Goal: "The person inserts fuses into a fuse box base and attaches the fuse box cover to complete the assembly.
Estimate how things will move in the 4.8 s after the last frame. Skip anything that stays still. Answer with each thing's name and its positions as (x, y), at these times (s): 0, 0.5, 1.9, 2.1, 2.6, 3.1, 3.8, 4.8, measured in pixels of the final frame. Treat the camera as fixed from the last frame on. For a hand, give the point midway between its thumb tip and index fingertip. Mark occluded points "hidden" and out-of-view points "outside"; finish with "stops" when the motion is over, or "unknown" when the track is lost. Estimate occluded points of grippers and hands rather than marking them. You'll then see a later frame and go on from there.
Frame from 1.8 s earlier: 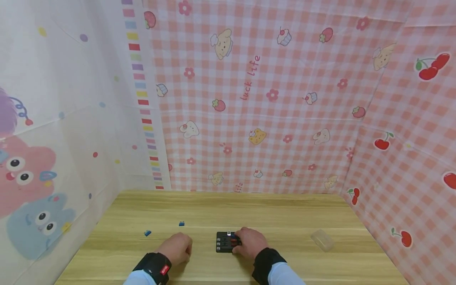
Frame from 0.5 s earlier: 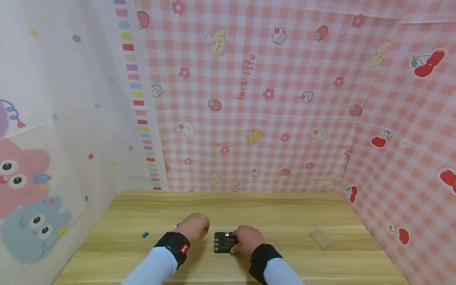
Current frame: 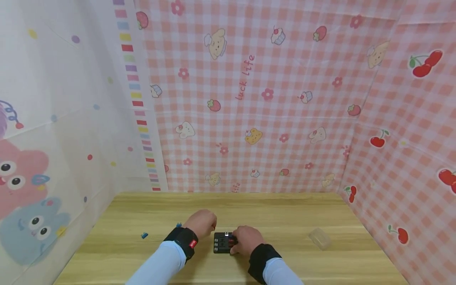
small red blade fuse: (214, 226) (222, 227) (224, 234) (223, 234) hidden hidden hidden hidden
left hand: (213, 226) (220, 226) (223, 232) stops

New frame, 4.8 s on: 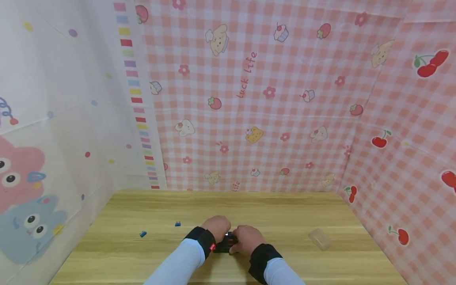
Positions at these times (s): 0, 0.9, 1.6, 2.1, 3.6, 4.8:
left hand: (222, 229) (222, 231) (222, 232) (221, 231) (219, 233) (202, 225)

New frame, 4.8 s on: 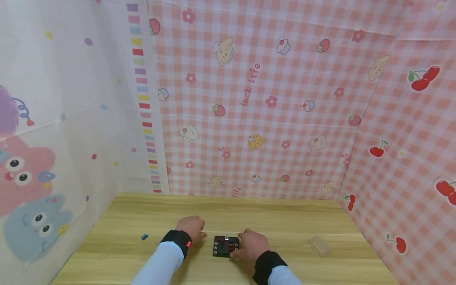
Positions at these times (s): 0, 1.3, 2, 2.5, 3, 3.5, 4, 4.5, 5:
left hand: (203, 229) (184, 226) stops

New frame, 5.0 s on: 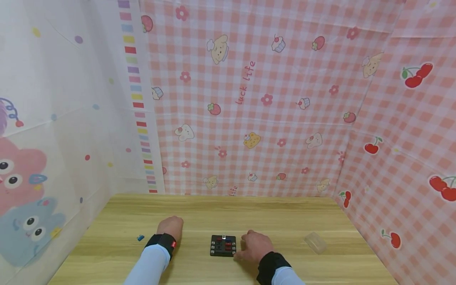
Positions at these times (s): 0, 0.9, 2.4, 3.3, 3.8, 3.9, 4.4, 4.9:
left hand: (179, 223) (181, 223) (198, 223) (210, 224) (214, 227) (215, 227) (217, 232) (218, 235)
right hand: (238, 244) (237, 244) (235, 243) (232, 243) (229, 243) stops

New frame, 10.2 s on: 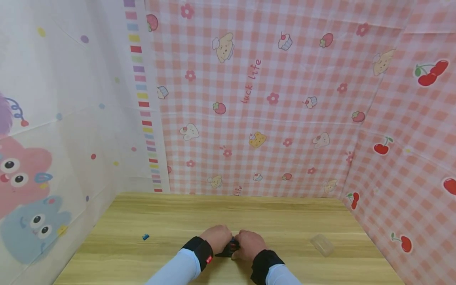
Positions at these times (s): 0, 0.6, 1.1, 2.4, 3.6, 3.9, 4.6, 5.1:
left hand: (224, 239) (223, 240) (223, 240) (224, 239) (223, 239) (221, 239) (208, 231) (192, 227)

